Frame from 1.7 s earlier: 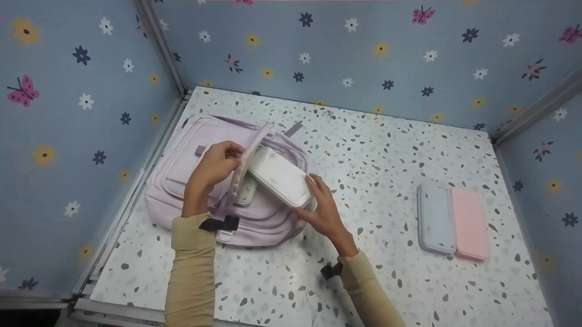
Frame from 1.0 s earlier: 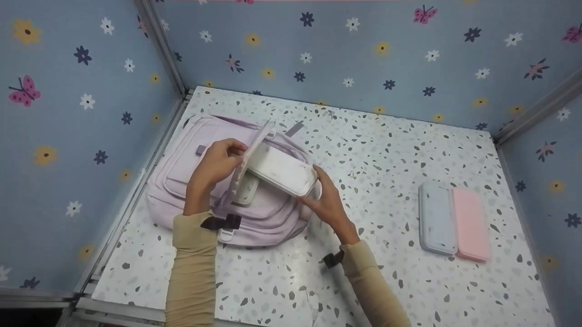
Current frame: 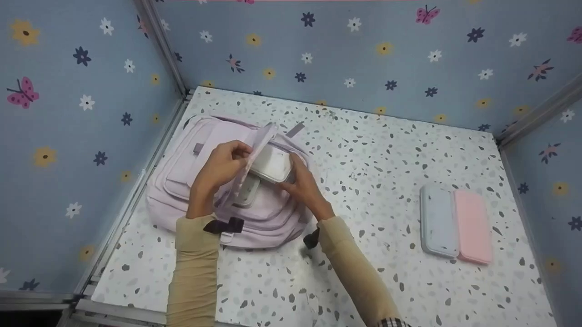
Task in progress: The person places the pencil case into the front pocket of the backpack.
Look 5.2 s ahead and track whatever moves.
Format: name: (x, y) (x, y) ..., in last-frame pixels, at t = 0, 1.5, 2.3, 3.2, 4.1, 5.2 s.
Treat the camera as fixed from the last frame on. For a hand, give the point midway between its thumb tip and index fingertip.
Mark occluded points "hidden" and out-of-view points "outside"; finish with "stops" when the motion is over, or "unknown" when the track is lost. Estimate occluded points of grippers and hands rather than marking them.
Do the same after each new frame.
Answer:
right hand: (277, 162) (272, 169) (275, 167) (302, 172) (340, 185) (385, 202)

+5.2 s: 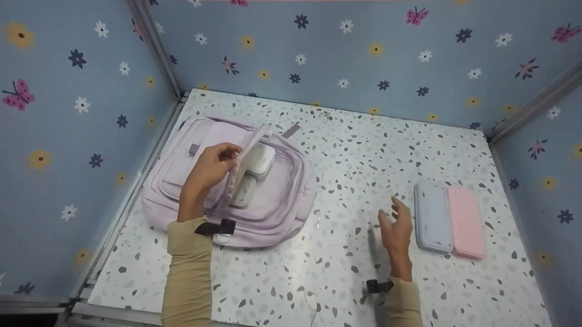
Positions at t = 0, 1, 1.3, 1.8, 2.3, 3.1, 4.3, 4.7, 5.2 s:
light blue pencil case: (433, 217) (433, 217) (432, 216) (432, 215) (430, 215) (429, 215) (421, 200) (409, 193) (392, 188)
right hand: (380, 199) (425, 218) (428, 222) (428, 226) (426, 230) (428, 230) (423, 216) (413, 211) (397, 205)

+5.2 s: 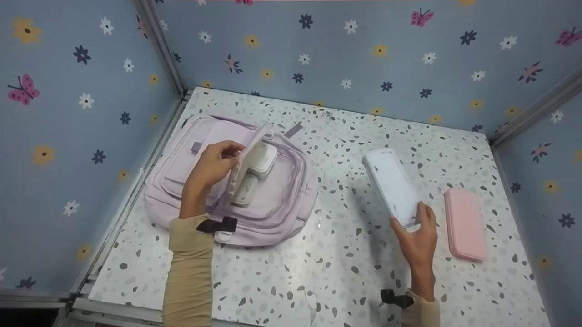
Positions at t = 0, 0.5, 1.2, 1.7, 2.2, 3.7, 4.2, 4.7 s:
light blue pencil case: (394, 189) (365, 186) (338, 187) (319, 189) (299, 193) (273, 199) (266, 196) (259, 192)
right hand: (399, 206) (375, 202) (351, 199) (336, 200) (318, 204) (287, 204) (277, 198) (266, 192)

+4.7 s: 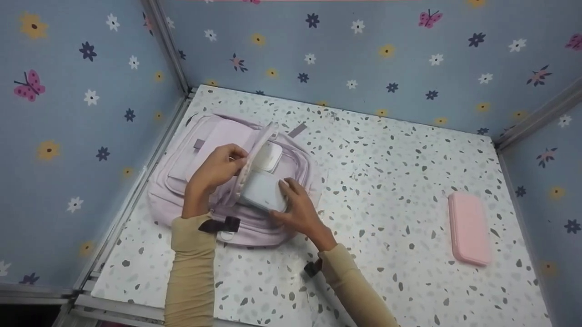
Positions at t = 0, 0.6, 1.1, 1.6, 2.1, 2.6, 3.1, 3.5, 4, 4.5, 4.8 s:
right hand: (269, 192) (257, 185) (256, 184) (267, 194) (267, 200) (258, 196) (258, 187) (258, 186) (256, 190) (252, 185) (250, 186)

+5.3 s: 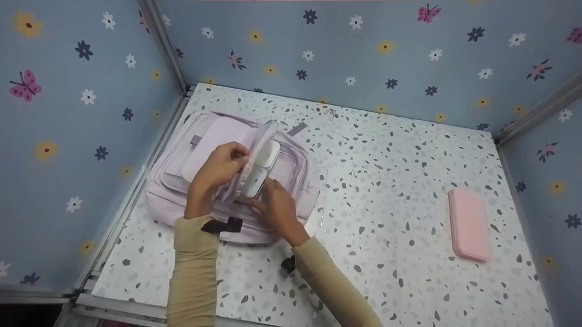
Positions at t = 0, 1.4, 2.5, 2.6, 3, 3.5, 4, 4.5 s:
right hand: (250, 184) (329, 179) (396, 199) (403, 201) (430, 210) (460, 225) (466, 235) (467, 235)

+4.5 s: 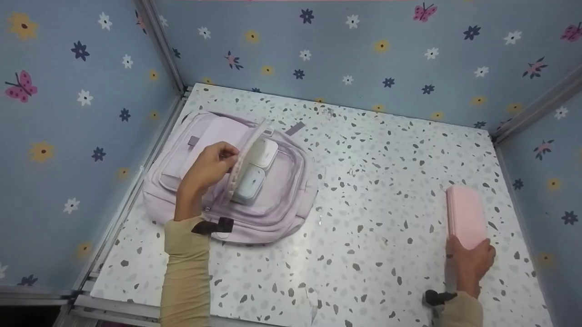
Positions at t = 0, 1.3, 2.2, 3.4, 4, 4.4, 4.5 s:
pink pencil case: (467, 219) (433, 191) (387, 177) (298, 177) (287, 175) (285, 174) (282, 174)
left hand: (231, 152) (233, 153) (234, 153) (237, 154) (241, 156) (248, 158) (250, 158)
right hand: (465, 232) (435, 205) (395, 191) (314, 184) (302, 181) (295, 177) (292, 176)

